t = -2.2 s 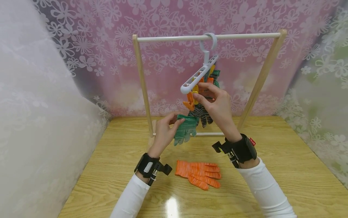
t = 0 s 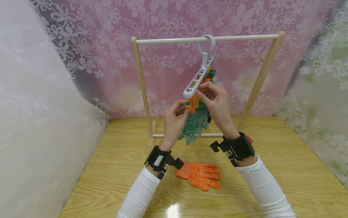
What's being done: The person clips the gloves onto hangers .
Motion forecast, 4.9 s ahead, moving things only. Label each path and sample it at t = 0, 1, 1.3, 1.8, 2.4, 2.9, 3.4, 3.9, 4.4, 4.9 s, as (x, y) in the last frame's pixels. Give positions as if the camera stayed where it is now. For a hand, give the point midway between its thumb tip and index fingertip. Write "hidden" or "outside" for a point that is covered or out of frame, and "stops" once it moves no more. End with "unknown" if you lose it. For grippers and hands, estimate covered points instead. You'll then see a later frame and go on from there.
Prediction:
left hand: (193, 105) (193, 105) (192, 107) (193, 113) (192, 117) (191, 125) (191, 138) (189, 156) (183, 168) (181, 170)
right hand: (198, 91) (198, 93) (198, 94) (206, 93) (185, 102) stops

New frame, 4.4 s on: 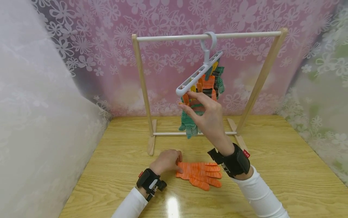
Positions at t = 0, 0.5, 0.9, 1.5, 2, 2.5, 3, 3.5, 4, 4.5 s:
orange knit glove: (199, 173) (199, 173) (200, 171) (200, 168) (202, 172) (198, 167) (191, 159) (187, 147) (187, 141) (186, 135)
left hand: (184, 167) (182, 169) (184, 164) (188, 160) (192, 158) (193, 151) (191, 143) (188, 134) (187, 127) (187, 120)

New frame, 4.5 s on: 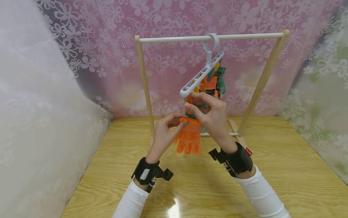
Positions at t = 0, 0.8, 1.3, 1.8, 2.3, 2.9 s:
orange knit glove: (189, 135) (192, 132) (193, 130) (192, 128) (191, 128) (185, 124)
left hand: (189, 120) (191, 114) (191, 112) (190, 108) (187, 108) (180, 108)
right hand: (189, 102) (192, 99) (192, 99) (193, 98) (190, 101) (187, 114)

